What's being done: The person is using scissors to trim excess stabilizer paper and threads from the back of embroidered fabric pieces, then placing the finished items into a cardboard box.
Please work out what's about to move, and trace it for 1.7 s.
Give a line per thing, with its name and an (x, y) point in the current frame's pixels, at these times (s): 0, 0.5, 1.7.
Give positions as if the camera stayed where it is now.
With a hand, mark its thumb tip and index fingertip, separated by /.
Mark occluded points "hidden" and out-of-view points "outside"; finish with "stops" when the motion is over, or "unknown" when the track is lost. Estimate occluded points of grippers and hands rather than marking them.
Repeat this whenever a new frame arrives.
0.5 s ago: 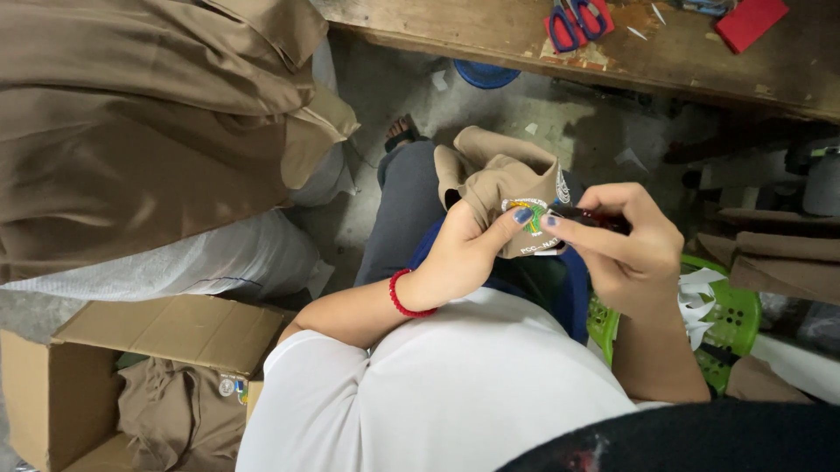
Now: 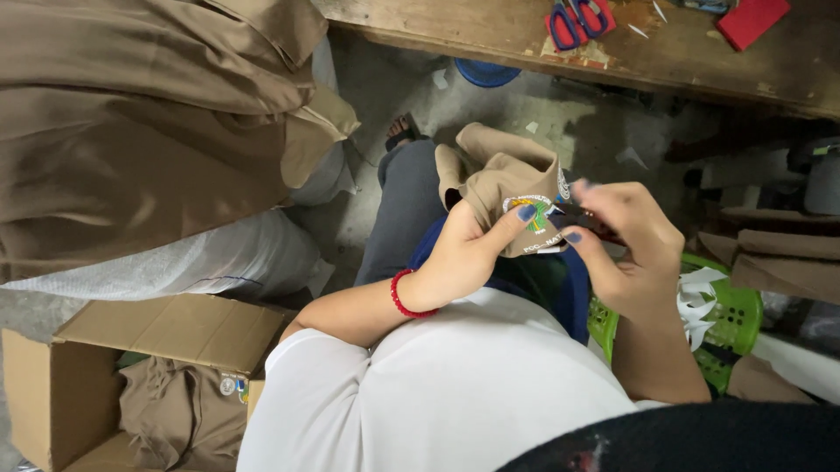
left hand: (522, 206)/(530, 202) (522, 197)/(539, 186) (521, 197)/(535, 188)
right hand: (571, 219)/(577, 194) (576, 218)/(580, 207) (561, 218)/(552, 212)

